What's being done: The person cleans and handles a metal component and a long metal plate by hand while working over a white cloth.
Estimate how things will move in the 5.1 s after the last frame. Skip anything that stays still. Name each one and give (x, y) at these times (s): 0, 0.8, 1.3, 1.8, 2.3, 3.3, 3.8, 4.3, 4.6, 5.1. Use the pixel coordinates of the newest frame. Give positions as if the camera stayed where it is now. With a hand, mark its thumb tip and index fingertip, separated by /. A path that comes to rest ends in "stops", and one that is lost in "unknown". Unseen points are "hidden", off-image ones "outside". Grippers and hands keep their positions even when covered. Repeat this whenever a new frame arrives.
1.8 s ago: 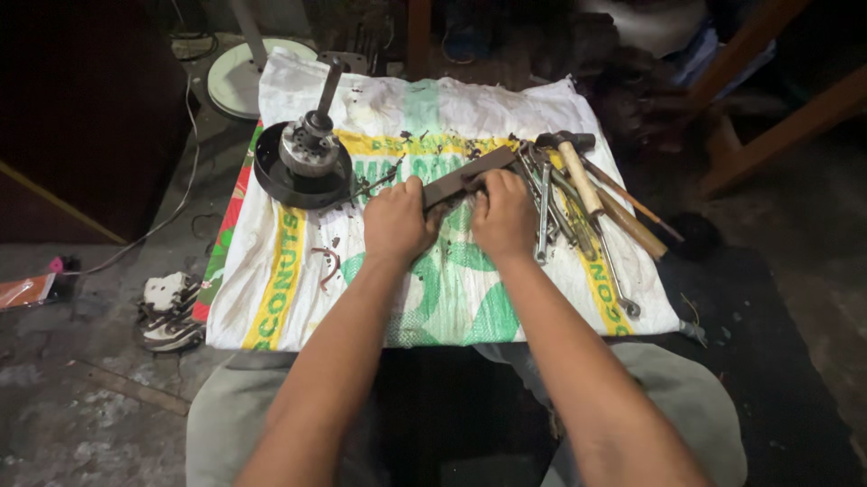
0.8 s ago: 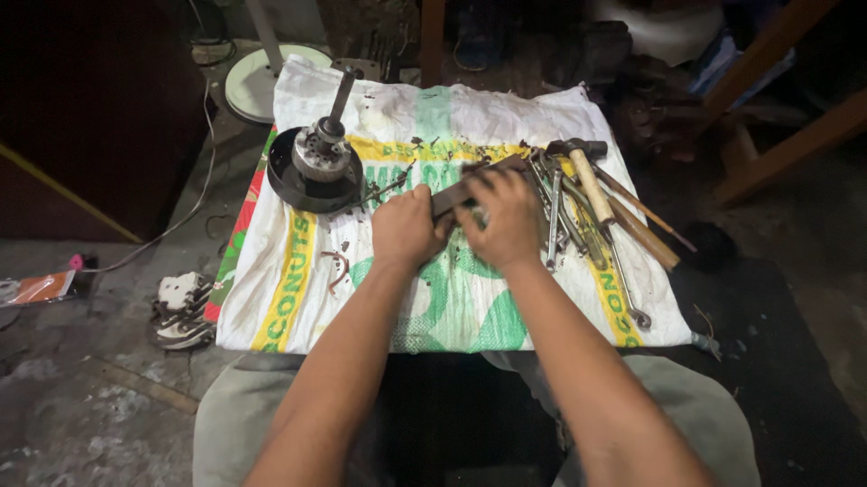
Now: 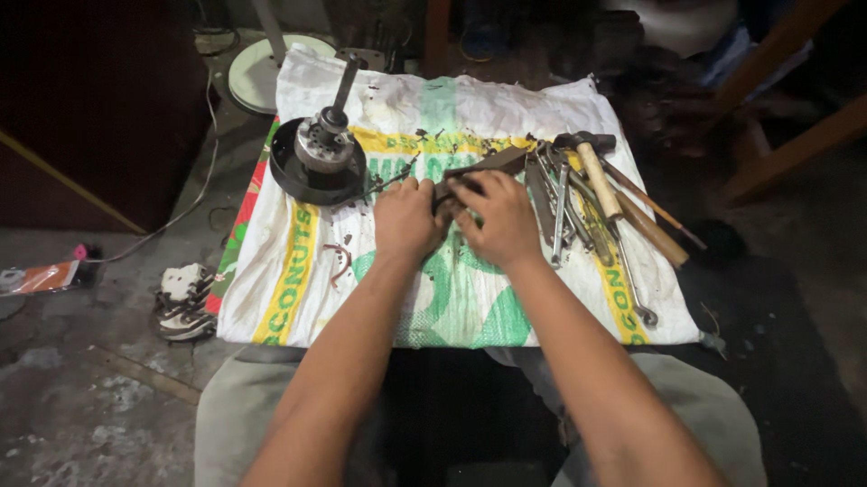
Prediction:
wide flat metal plate: (474, 177) (469, 177) (465, 186) (459, 190) (459, 190) (459, 190) (459, 190) (471, 178) (463, 170) (451, 174)
narrow rusty metal plate: (149, 375) (149, 375) (149, 375) (149, 375) (145, 395) (459, 216) (466, 216) (458, 226) stops
small thin dark strip: (463, 172) (492, 163) (491, 163) (492, 160) (491, 158) (556, 179) (549, 175) stops
left hand: (448, 207)/(428, 197) (452, 205)/(429, 198) (431, 218)/(426, 206) (175, 348)/(131, 334) (200, 407)/(177, 391) (400, 221)/(398, 202) (445, 224)/(430, 215) (434, 210)/(429, 189) (424, 175)/(425, 163) (454, 234)/(469, 223)
right hand: (462, 201)/(463, 179) (473, 192)/(488, 166) (471, 195)/(486, 166) (471, 192)/(485, 165) (475, 190)/(489, 164) (579, 179)/(589, 168) (556, 175)/(561, 165) (546, 178)/(549, 175) (549, 178)/(551, 176) (551, 176)/(559, 171)

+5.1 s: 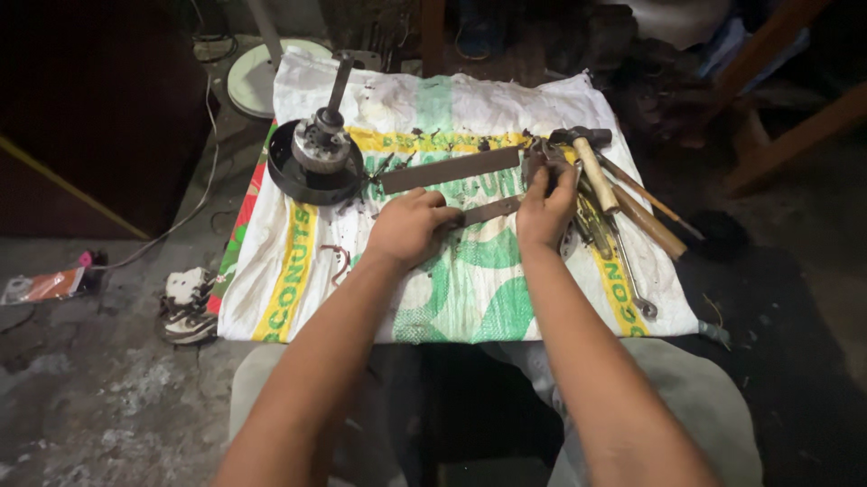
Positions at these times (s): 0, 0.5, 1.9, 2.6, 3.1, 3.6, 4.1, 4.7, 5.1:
narrow rusty metal plate: (454, 219) (444, 225) (435, 216) (443, 214) (440, 214) (425, 210) stops
small thin dark strip: (534, 168) (499, 178) (460, 197) (475, 196) (505, 190) (487, 193) (494, 196) (497, 189) (490, 181)
left hand: (446, 230)/(460, 219) (449, 237)/(501, 216) (434, 224)/(426, 213) (439, 224)/(436, 214) (438, 228)/(435, 208) (444, 224)/(446, 207) (443, 224)/(445, 209) (450, 216)/(467, 194) (453, 227)/(467, 197)
right hand: (541, 171)/(548, 165) (500, 175)/(505, 171) (463, 210)/(464, 196) (478, 210)/(478, 201) (502, 195)/(496, 186) (495, 202)/(487, 194) (497, 205)/(487, 198) (490, 205)/(501, 190) (493, 188)/(493, 184)

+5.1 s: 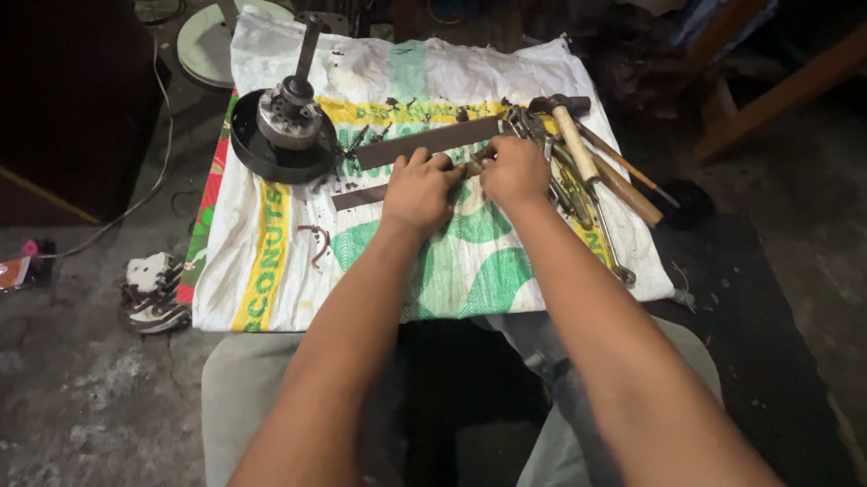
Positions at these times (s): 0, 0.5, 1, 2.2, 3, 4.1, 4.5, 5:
small thin dark strip: (484, 154) (481, 149) (480, 169) stops
right hand: (487, 162)/(487, 157) (478, 161)/(482, 154) (479, 176)/(481, 169) (491, 183)/(494, 173) (483, 181)/(481, 171) (486, 172)/(486, 164) (484, 181)/(484, 173) (480, 177)/(480, 171)

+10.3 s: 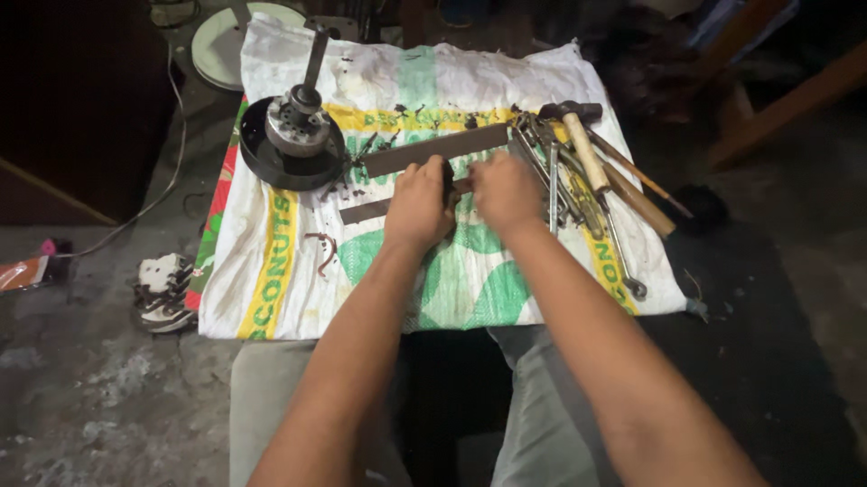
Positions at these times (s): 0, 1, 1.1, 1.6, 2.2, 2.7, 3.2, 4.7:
small thin dark strip: hidden (500, 168) (495, 173) (493, 173) (493, 166) (487, 158) (484, 177) (501, 175)
left hand: (450, 197)/(441, 174) (448, 200)/(443, 177) (448, 199)/(445, 177) (445, 211)/(468, 182) (448, 208)/(467, 188) (446, 213)/(469, 188) (442, 214)/(464, 181) (457, 190)/(436, 188)
right hand: (481, 180)/(477, 176) (499, 175)/(503, 176) (496, 178)/(499, 174) (491, 175)/(488, 167) (487, 171)/(484, 162) (480, 167)/(481, 156) (482, 187)/(484, 171) (493, 177)/(499, 169)

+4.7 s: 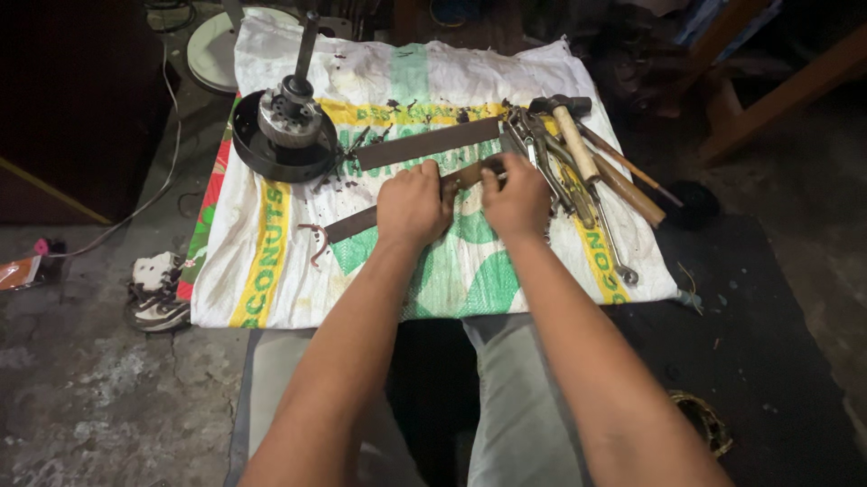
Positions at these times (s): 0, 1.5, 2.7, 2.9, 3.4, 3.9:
small thin dark strip: (494, 169) (465, 193) (476, 147) (463, 152) (470, 150) (461, 151)
right hand: (486, 171)/(492, 163) (475, 185)/(488, 162) (483, 177)/(495, 173) (478, 183)/(488, 176) stops

